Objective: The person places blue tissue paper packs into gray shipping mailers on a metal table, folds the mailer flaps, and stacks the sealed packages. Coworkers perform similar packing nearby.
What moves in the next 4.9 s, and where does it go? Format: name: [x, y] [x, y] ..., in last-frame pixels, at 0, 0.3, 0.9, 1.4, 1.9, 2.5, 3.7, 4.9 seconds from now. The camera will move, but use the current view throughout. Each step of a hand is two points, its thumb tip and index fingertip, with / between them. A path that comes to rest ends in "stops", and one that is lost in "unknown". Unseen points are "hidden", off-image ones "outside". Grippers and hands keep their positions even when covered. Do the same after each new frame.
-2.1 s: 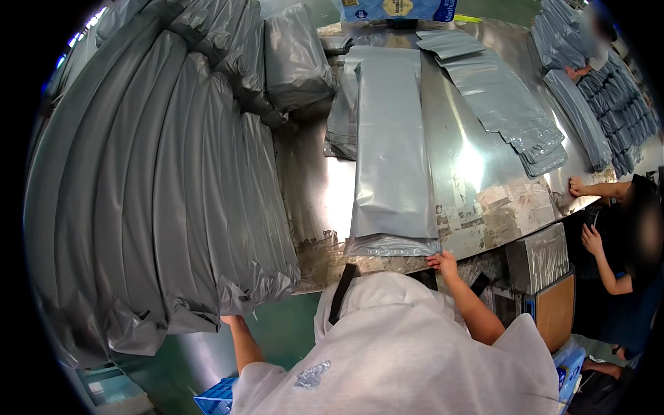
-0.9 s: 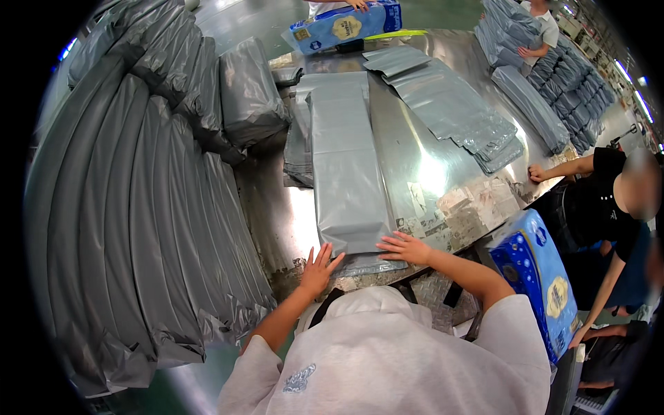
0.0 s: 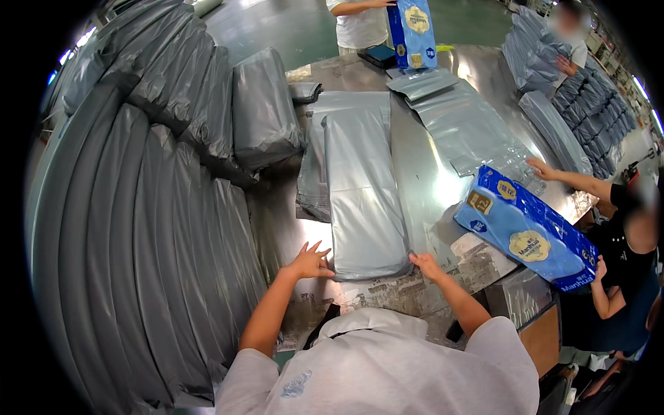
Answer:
gray plastic shipping mailer: [364, 194] [363, 198] [362, 196] [366, 198] [365, 198] [366, 182] [262, 102] [262, 102]
blue tissue paper pack: hidden hidden hidden hidden hidden hidden [549, 393] [545, 348]
left hand: [333, 275]/[322, 271] [329, 277]/[324, 279] [321, 263]/[323, 263] [330, 275]/[329, 270] [330, 267]/[332, 268] [344, 250]/[331, 231] [321, 247]/[324, 244] [364, 290]/[366, 290]
right hand: [411, 255]/[413, 267] [408, 257]/[408, 267] [409, 256]/[411, 266] [409, 258]/[410, 268] [408, 258]/[410, 267] [403, 234]/[399, 234] [385, 286]/[380, 287] [508, 285]/[515, 277]

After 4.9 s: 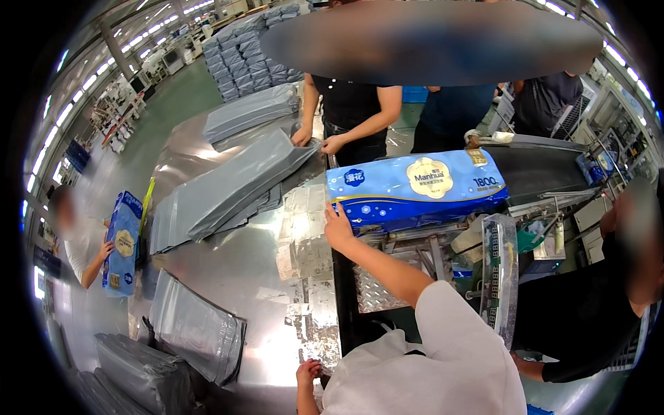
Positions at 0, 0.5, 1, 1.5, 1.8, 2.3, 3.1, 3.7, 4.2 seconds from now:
blue tissue paper pack: [417, 191] [362, 222] [235, 299] [247, 292] [232, 300] [248, 309] [287, 369] stops
gray plastic shipping mailer: [197, 327] [197, 327] [197, 327] [197, 327] [197, 327] [197, 327] [197, 327] [178, 323] [186, 322]
left hand: [309, 363]/[311, 360] [312, 376]/[316, 373] [301, 359]/[301, 355] [306, 348]/[308, 347] [269, 361]/[263, 360] [274, 386]/[277, 387] [235, 405]/[233, 403] [202, 365]/[200, 364] [222, 375]/[226, 377]
right hand: [330, 232]/[326, 221] [287, 288]/[287, 287] [175, 250]/[176, 250] [320, 306]/[322, 306] [280, 315]/[281, 306] [264, 273]/[266, 280] [252, 334]/[265, 329] [206, 316]/[206, 315] [235, 320]/[238, 319]

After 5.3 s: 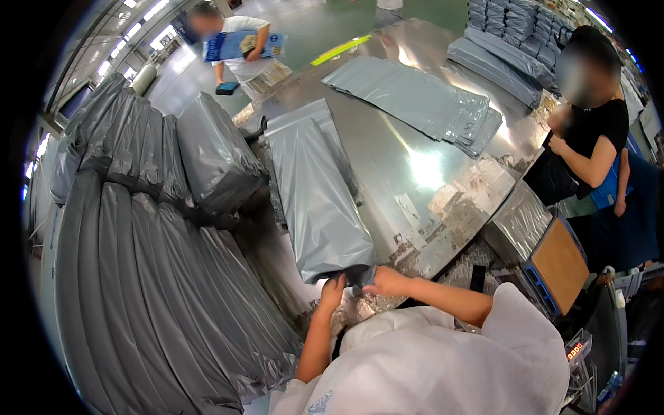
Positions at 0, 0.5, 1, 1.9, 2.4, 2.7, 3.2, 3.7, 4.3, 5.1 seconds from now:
gray plastic shipping mailer: [320, 202] [327, 209] [330, 213] [326, 208] [325, 211] [326, 209] [324, 196] [321, 193] [217, 133] [192, 142]
left hand: [344, 276]/[344, 284] [358, 297]/[357, 293] [367, 312]/[363, 311] [327, 305]/[327, 297] [329, 314]/[327, 314] [326, 311]/[325, 311] [309, 264]/[304, 263] [311, 249]/[314, 245] [181, 227]/[180, 212] [275, 228]/[270, 219]
right hand: [366, 291]/[374, 286] [399, 285]/[401, 288] [403, 282]/[402, 285] [410, 278]/[408, 275] [412, 264]/[390, 255] [401, 264]/[389, 262] [380, 232]/[385, 238] [364, 225]/[364, 222] [262, 157]/[264, 149] [384, 270]/[382, 272]

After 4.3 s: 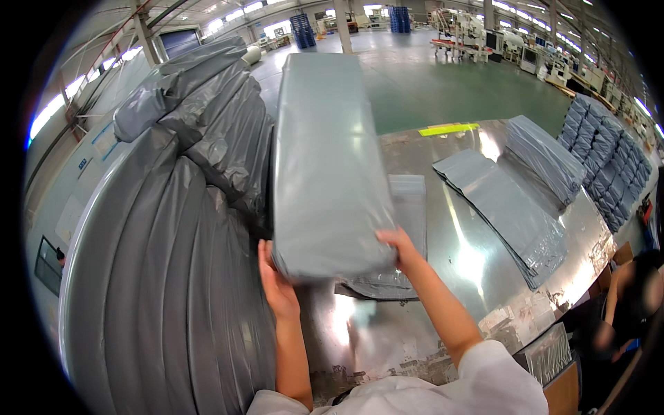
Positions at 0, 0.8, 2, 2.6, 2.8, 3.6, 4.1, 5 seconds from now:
gray plastic shipping mailer: [328, 171] [300, 165] stops
gray plastic shipping mailer: [405, 223] [405, 223] [405, 223] [405, 223] [405, 223] [405, 223] [397, 238] [400, 238]
left hand: [267, 267]/[266, 243] [349, 298]/[348, 286] [400, 377]/[393, 390] [402, 379]/[397, 392] [404, 380]/[398, 393] [404, 373]/[400, 382] [375, 285]/[380, 273] [378, 285]/[378, 284]
right hand: [379, 236]/[376, 221] [415, 362]/[410, 362] outside [423, 400]/[422, 402] [424, 403]/[424, 405] [425, 407]/[424, 408] outside outside

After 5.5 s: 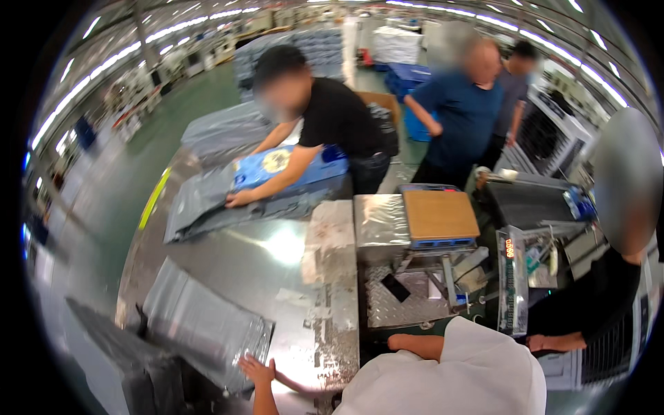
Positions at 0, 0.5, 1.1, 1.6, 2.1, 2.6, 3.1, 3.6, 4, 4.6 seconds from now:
right hand: [389, 348]/[391, 348] [387, 351]/[390, 352] [394, 351]/[396, 351] [391, 352]/[394, 353] [389, 353]/[390, 352] [388, 351]/[389, 351] [383, 343]/[381, 341] [376, 311]/[378, 317] [385, 254]/[384, 247] [331, 244]/[346, 239]

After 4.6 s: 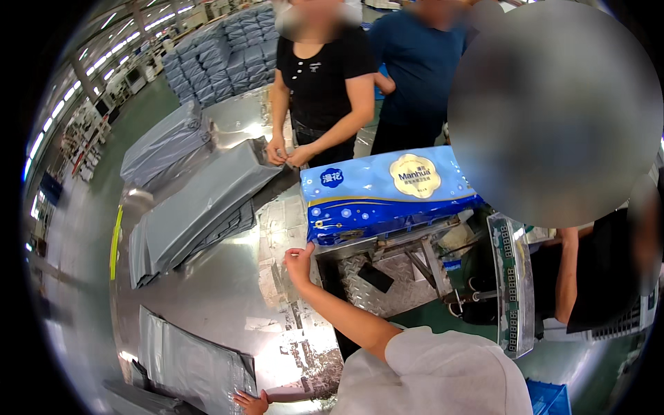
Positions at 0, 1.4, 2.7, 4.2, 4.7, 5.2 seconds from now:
gray plastic shipping mailer: [195, 368] [195, 368] [195, 368] [181, 375] [181, 370] [227, 383]
blue tissue paper pack: [392, 194] [242, 312] [244, 355] [287, 406] stops
left hand: [266, 393]/[238, 391] [339, 363]/[333, 363] outside [227, 414]/[225, 414] outside outside
right hand: [288, 254]/[305, 242] [333, 298]/[334, 304] [263, 315]/[258, 328] [218, 362]/[216, 361] [244, 361]/[246, 358] [330, 360]/[331, 355]

